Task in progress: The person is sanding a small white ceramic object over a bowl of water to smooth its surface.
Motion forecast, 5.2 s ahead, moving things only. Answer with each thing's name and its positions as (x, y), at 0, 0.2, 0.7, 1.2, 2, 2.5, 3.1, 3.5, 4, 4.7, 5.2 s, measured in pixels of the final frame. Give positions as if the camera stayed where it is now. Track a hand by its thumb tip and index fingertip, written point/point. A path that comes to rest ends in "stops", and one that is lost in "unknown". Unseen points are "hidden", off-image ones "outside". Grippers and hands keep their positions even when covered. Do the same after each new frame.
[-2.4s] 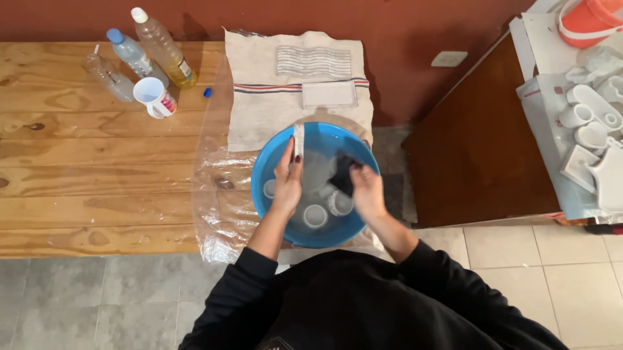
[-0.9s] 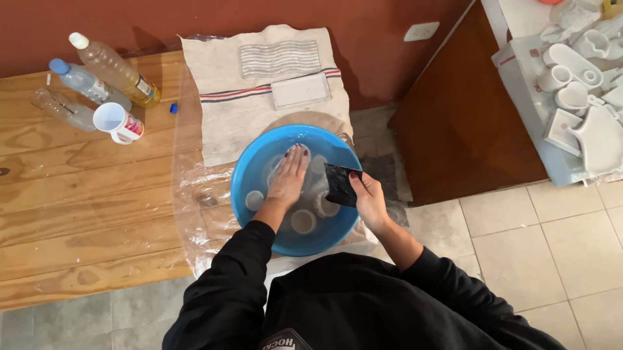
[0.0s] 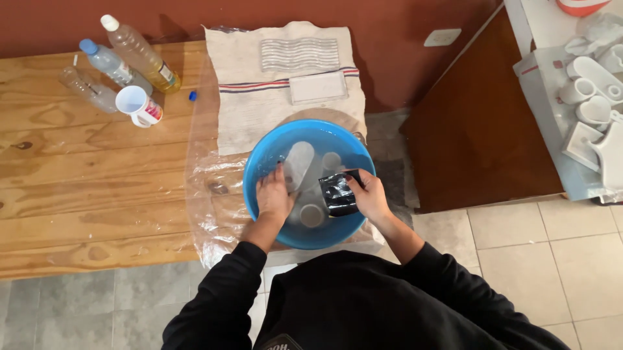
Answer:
white oval ceramic tray: (298, 165) (300, 162) (313, 170) (313, 173) (295, 169) (296, 172) (300, 177) (308, 178) (312, 153) (305, 158) (307, 158)
black and yellow sandpaper sheet: (340, 193) (339, 194) (353, 198) (361, 185) (347, 214) (352, 198) (358, 181) (372, 194) (367, 195) (363, 196) (362, 187)
left hand: (298, 192)/(279, 162) (298, 186)/(289, 167) (290, 158)/(290, 164) (280, 164)/(288, 164) (269, 137)/(308, 138) (285, 139)/(310, 152) (288, 148)/(309, 159) (303, 153)/(297, 164) (309, 159)/(309, 148) (300, 149)/(297, 139) (293, 140)/(318, 132)
right hand: (348, 178)/(342, 174) (345, 179)/(341, 178) (344, 177)/(343, 163) (350, 166)/(344, 173) (323, 192)/(326, 192) (319, 188)/(318, 179) (352, 144)/(353, 154) (370, 155)/(370, 170) (366, 158)/(366, 174) (367, 162)/(362, 172) (379, 159)/(365, 168)

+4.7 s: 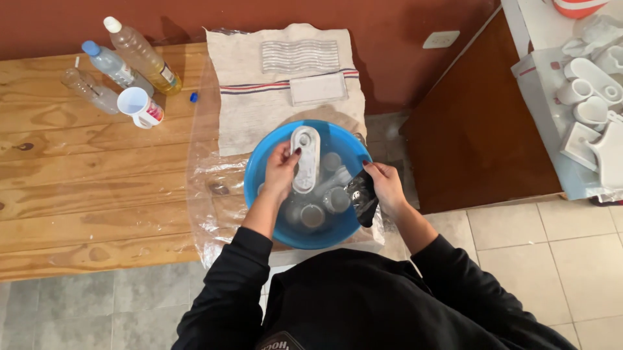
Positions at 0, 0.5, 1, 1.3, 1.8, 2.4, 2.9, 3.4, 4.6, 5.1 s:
white oval ceramic tray: (305, 159) (306, 160) (309, 164) (303, 171) (299, 163) (296, 169) (292, 172) (300, 174) (299, 184) (299, 185)
black and yellow sandpaper sheet: (362, 197) (361, 188) (354, 186) (347, 188) (337, 218) (359, 181) (346, 157) (319, 159) (304, 161) (304, 171)
left hand: (299, 151)/(297, 141) (293, 142)/(317, 134) (292, 143)/(323, 143) (289, 147)/(314, 150) (285, 141)/(310, 145) (281, 145)/(304, 147) (277, 152)/(303, 149) (282, 153)/(303, 152) (289, 158)/(305, 154) (290, 155)/(309, 158)
right hand: (366, 164)/(361, 174) (378, 161)/(364, 169) (363, 153)/(359, 140) (326, 157)/(302, 137) (318, 193)/(285, 189) (332, 144)/(334, 149) (345, 116)/(354, 137) (338, 133)/(330, 143) (320, 172)/(292, 168) (314, 189)/(291, 180)

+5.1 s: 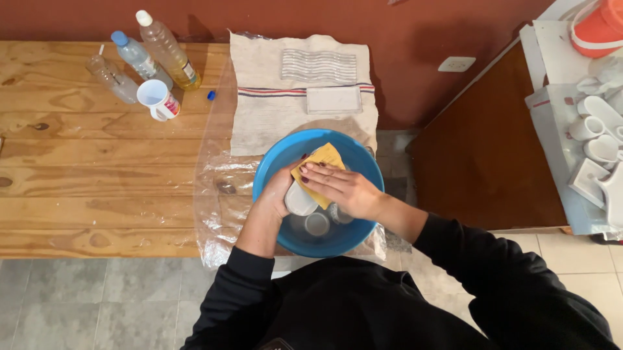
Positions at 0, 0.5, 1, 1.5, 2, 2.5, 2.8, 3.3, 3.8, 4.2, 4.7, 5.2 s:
white oval ceramic tray: (309, 187) (310, 187) (313, 185) (313, 184) (312, 187) (314, 182) (312, 182) (317, 176) (314, 176) (312, 179) (307, 174) (305, 172)
black and yellow sandpaper sheet: (318, 173) (321, 166) (333, 156) (326, 161) (321, 174) (318, 172) (324, 165) (316, 179) (314, 177) (329, 158) (339, 170) (333, 183)
left hand: (303, 156)/(322, 161) (303, 158)/(320, 156) (307, 159)/(326, 162) (307, 160)/(325, 161) (306, 156)/(324, 161) (309, 160)/(320, 163) (307, 159)/(322, 159) (306, 157)/(318, 162) (303, 154)/(317, 160) (304, 156)/(321, 154) (298, 154)/(315, 155) (294, 153)/(306, 150)
right hand: (326, 192)/(305, 180) (331, 183)/(310, 173) (329, 187)/(321, 152) (336, 181)/(314, 168) (327, 192)/(307, 178) (328, 188)/(303, 179) (332, 187)/(311, 166) (322, 197)/(302, 183) (322, 194)/(300, 182) (339, 171)/(320, 158) (351, 187)/(327, 173) (341, 197)/(321, 180)

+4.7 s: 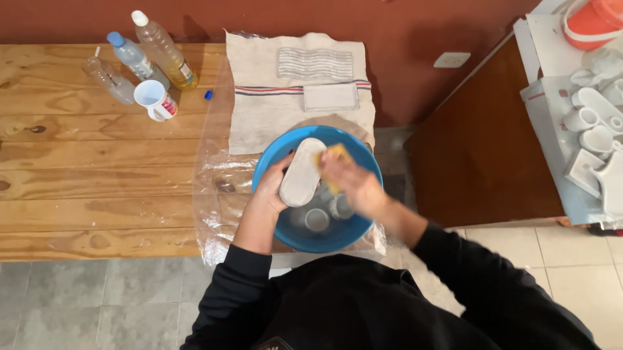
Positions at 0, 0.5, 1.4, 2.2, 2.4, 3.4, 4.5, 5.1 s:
white oval ceramic tray: (303, 172) (301, 170) (298, 165) (296, 163) (295, 159) (292, 158) (307, 167) (309, 171)
black and yellow sandpaper sheet: (335, 166) (329, 179) (318, 201) (332, 195) (327, 181) (319, 190) (324, 164) (323, 151)
left hand: (294, 152)/(311, 152) (290, 151)/(302, 148) (284, 145)/(299, 142) (279, 143)/(294, 139) (274, 140)/(296, 134) (270, 143)/(293, 137) (289, 150)/(297, 137) (291, 154)/(299, 141)
right hand: (347, 183)/(322, 169) (338, 192)/(317, 177) (326, 212)/(307, 199) (350, 203)/(325, 190) (344, 196)/(321, 175) (330, 206)/(308, 186) (340, 175)/(321, 155) (333, 162)/(318, 139)

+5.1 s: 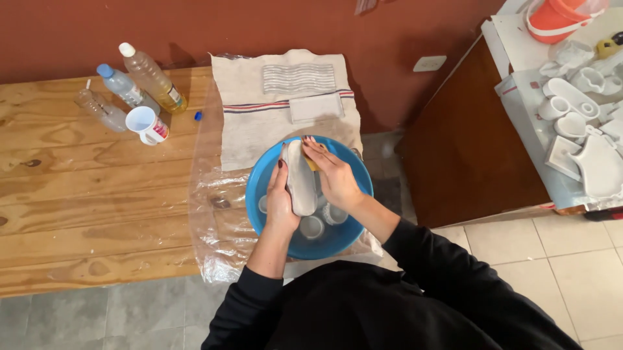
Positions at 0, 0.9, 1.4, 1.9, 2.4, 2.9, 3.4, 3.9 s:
white oval ceramic tray: (301, 178) (312, 172) (311, 178) (308, 175) (312, 166) (311, 172) (306, 175) (303, 158)
black and yellow sandpaper sheet: (311, 157) (350, 153) (357, 162) (360, 161) (357, 166) (358, 168) (354, 170) (364, 164)
left hand: (282, 163)/(289, 150) (321, 180)/(320, 161) (319, 185)/(314, 158) (307, 154)/(321, 157) (317, 175)/(317, 151) (315, 188)/(321, 167) (309, 163)/(314, 156) (295, 137)/(319, 140)
right hand: (323, 167)/(306, 146) (359, 165)/(348, 144) (362, 169)/(352, 151) (365, 165)/(356, 149) (363, 168)/(355, 154) (362, 172)/(353, 158) (360, 172)/(351, 158) (370, 162)/(364, 151)

